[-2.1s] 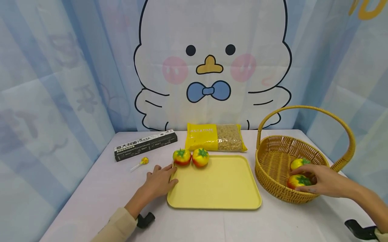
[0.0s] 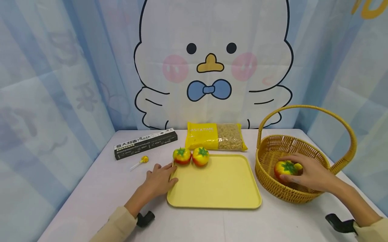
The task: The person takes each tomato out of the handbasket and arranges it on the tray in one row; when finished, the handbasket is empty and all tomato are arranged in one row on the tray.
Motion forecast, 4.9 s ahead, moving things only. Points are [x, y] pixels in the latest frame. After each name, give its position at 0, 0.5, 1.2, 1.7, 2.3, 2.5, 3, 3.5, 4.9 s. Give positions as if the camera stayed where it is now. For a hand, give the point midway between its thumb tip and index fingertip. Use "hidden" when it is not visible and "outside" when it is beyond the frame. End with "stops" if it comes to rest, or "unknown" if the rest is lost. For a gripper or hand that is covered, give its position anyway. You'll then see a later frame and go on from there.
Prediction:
red-yellow tomato with green top: [286, 171] [282, 167] [275, 160] [269, 157] [260, 153] [256, 153] [247, 153] [239, 153] [221, 158]
right hand: [279, 168] [274, 164] [268, 156] [263, 154] [255, 151] [251, 150] [242, 150] [235, 150] [218, 154]

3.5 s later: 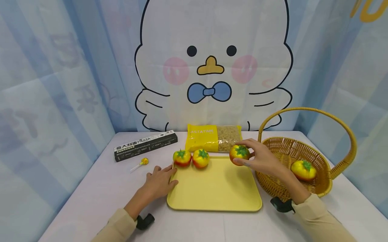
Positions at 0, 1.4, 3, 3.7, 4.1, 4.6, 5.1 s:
red-yellow tomato with green top: [239, 155] [222, 159] [218, 159] stops
right hand: [235, 152] [218, 156] [214, 156] [213, 155] [214, 155] [217, 155] [230, 154]

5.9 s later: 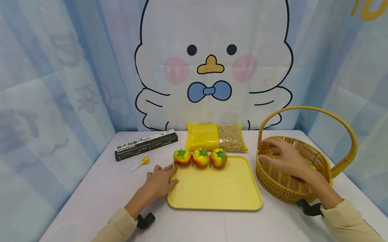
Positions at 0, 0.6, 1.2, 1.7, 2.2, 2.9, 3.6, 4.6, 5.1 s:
red-yellow tomato with green top: [308, 167] [308, 167] [308, 167] [301, 168] [300, 167] [298, 168] [294, 165] [278, 156] [269, 153]
right hand: [260, 149] [278, 153] [290, 155] [292, 159] [296, 160] [294, 163] [288, 160] [269, 152] [259, 149]

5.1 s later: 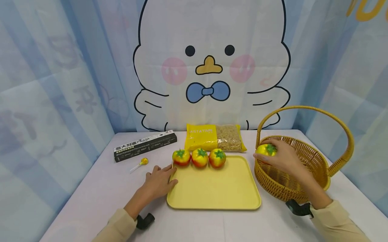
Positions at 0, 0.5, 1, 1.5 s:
red-yellow tomato with green top: [267, 153] [255, 149] [244, 149] [238, 152]
right hand: [258, 149] [247, 145] [238, 146] [232, 148]

